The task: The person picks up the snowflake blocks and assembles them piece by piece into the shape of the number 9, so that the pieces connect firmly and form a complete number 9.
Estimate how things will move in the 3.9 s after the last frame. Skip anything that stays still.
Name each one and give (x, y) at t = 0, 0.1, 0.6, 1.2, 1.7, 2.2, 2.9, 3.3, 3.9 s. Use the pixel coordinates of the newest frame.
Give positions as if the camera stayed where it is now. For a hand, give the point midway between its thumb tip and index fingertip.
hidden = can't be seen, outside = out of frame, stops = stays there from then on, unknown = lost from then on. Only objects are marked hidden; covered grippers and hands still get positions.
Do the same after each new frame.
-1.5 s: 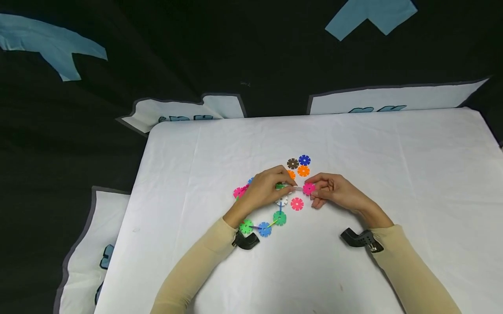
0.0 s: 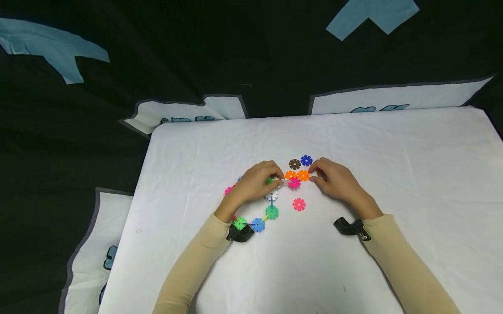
magenta snowflake block: (294, 183) (291, 181) (285, 178) (285, 177) (285, 176) (285, 178) (285, 177) (285, 174) (281, 172)
orange snowflake block: (303, 175) (303, 175) (307, 176) (298, 179) (295, 178) (294, 180) (294, 181) (294, 179) (289, 176)
right hand: (301, 175) (300, 175) (302, 177) (292, 183) (289, 181) (290, 186) (289, 186) (288, 183) (292, 200)

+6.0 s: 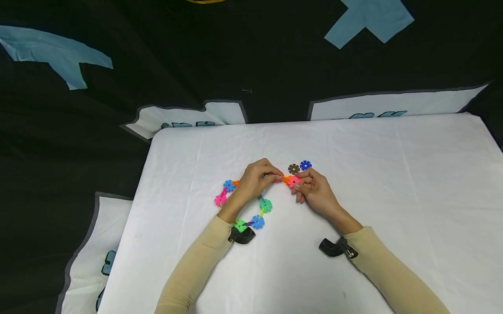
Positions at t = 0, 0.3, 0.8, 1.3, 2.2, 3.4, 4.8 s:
multicolored snowflake block ring assembly: (244, 202) (245, 204) (245, 204) (243, 204) (242, 204) (234, 185) (234, 185)
magenta snowflake block: (278, 179) (278, 179) (279, 180) (277, 174) (276, 171) (275, 164) hidden
pink snowflake block: (294, 181) (294, 183) (293, 183) (291, 182) (291, 179) (284, 177) (283, 177)
left hand: (276, 175) (275, 176) (275, 178) (273, 174) (231, 189) (279, 176) (277, 177)

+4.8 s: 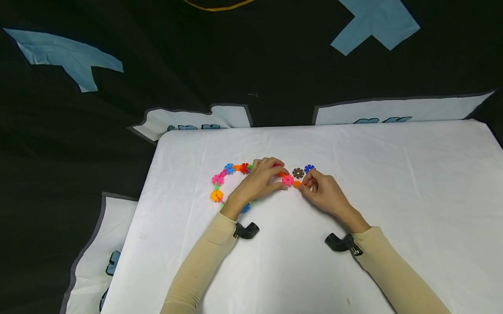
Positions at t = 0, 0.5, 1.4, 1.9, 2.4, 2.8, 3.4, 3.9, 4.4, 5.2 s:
multicolored snowflake block ring assembly: (238, 188) (238, 188) (236, 188) (235, 188) (234, 188) (234, 188) (233, 189) (233, 190) (228, 190) (228, 191)
pink snowflake block: (288, 181) (288, 181) (287, 179) (286, 179) (285, 180) (284, 179) (283, 179) (282, 177) (275, 176) (277, 180)
orange snowflake block: (297, 184) (296, 185) (295, 185) (295, 184) (295, 184) (294, 183) (292, 184) (292, 182) (282, 180) (284, 181)
dark blue snowflake block: (310, 168) (310, 168) (308, 171) (310, 174) (306, 186) (302, 184) (301, 187) (299, 184) (290, 184) (291, 184)
brown snowflake block: (298, 173) (298, 173) (298, 173) (298, 173) (298, 173) (298, 173) (298, 173) (298, 173) (298, 172) (301, 187)
right hand: (296, 186) (291, 186) (297, 173) (303, 175) (299, 188) (295, 185) (293, 189) (291, 186) (290, 173) (301, 187)

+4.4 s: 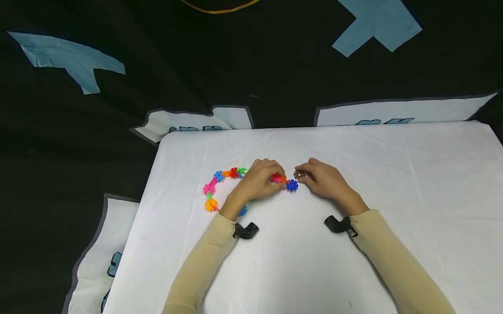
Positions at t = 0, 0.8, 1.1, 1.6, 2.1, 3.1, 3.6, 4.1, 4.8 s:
multicolored snowflake block ring assembly: (229, 192) (229, 192) (229, 192) (229, 192) (229, 192) (229, 193) (229, 193) (229, 192) (242, 186)
magenta snowflake block: hidden hidden hidden hidden hidden hidden (265, 170) (270, 172) (289, 190)
orange snowflake block: hidden hidden hidden hidden hidden hidden (271, 174) (275, 177) (292, 198)
pink snowflake block: (277, 178) (279, 181) (278, 181) (277, 180) (277, 180) (278, 183) (277, 180) (281, 184) (295, 206)
orange snowflake block: (284, 181) (285, 182) (285, 182) (285, 181) (284, 181) (285, 184) (284, 185) (287, 189) (301, 215)
dark blue snowflake block: (292, 186) (292, 186) (292, 185) (292, 185) (292, 185) (291, 188) (291, 190) (293, 195) (306, 224)
brown snowflake block: (299, 174) (302, 188) (303, 188) (301, 187) (301, 187) (300, 191) (299, 193) (304, 210) (313, 234)
left hand: (279, 182) (285, 186) (284, 186) (283, 186) (283, 186) (284, 189) (230, 171) (219, 175) (226, 172)
right hand: (292, 174) (302, 189) (300, 190) (299, 191) (299, 190) (295, 193) (292, 195) (289, 199) (297, 209)

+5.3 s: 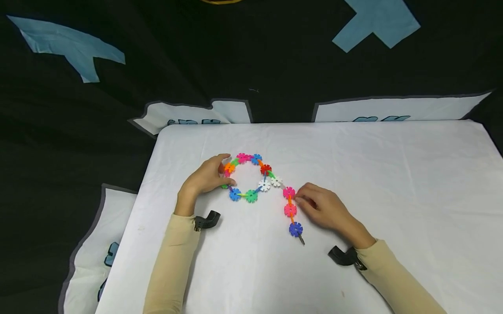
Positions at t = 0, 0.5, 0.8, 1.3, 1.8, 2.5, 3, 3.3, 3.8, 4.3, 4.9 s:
multicolored snowflake block ring assembly: (246, 177) (255, 174) (267, 167) (269, 167) (270, 167) (271, 166) (284, 158) stops
magenta snowflake block: (289, 193) (292, 200) (292, 204) (292, 204) (294, 203) (297, 203) (303, 193) (303, 193) (303, 194) (304, 194) hidden
orange snowflake block: (290, 201) (291, 209) (288, 212) hidden hidden (292, 210) (296, 200) (296, 199) (296, 200) (297, 200) hidden
pink snowflake block: (290, 210) (289, 219) (283, 219) (283, 219) (283, 220) (287, 216) (288, 203) stops
orange snowflake block: (292, 220) (289, 228) (279, 229) (279, 228) (277, 227) (281, 224) (281, 208) stops
dark blue snowflake block: (296, 229) (290, 238) (277, 238) (275, 238) (273, 236) (277, 233) (275, 215) stops
brown snowflake block: (302, 240) (293, 251) (276, 251) (273, 250) (270, 248) (274, 245) (267, 223) (270, 225) (264, 214) stops
left hand: (228, 168) (240, 172) (246, 165) (250, 171) (250, 171) (248, 197) (264, 221) (268, 222) (265, 211) (262, 212) (265, 215)
right hand: (289, 200) (286, 199) (291, 203) (275, 225) (272, 225) (287, 205) (292, 194) (292, 192) (292, 192) (291, 195) (279, 209)

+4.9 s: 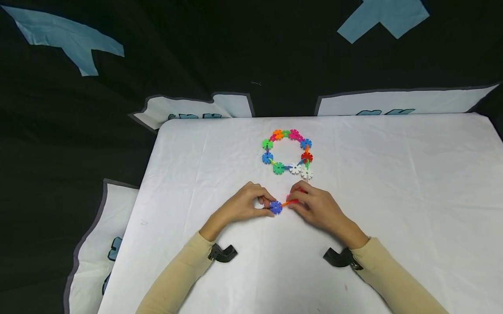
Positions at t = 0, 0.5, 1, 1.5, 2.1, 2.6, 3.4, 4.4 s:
multicolored snowflake block ring assembly: (287, 152) (287, 152) (286, 152) (287, 152) (278, 170) (278, 176) (277, 189) (271, 192)
magenta snowflake block: hidden hidden (306, 190) (305, 191) (315, 204) (315, 207) hidden hidden
orange snowflake block: hidden hidden (299, 197) (300, 197) (313, 212) (313, 215) (326, 216) (329, 217)
pink snowflake block: (291, 199) (291, 201) (293, 203) (294, 202) (309, 221) (310, 223) (325, 226) (329, 225)
orange snowflake block: (285, 204) (286, 207) (285, 208) (286, 207) (306, 231) (306, 232) (323, 236) (329, 236)
dark blue snowflake block: (276, 208) (276, 211) (277, 211) (277, 211) (301, 238) (299, 240) (320, 245) (326, 247)
brown snowflake block: (266, 206) (268, 210) (268, 211) (267, 214) (294, 249) (292, 250) (316, 257) (323, 258)
left hand: (268, 210) (269, 213) (269, 214) (266, 168) (273, 162) (293, 171) (293, 181) (289, 187)
right hand: (282, 204) (282, 207) (305, 178) (301, 170) (300, 183) (299, 183) (303, 188) (298, 190)

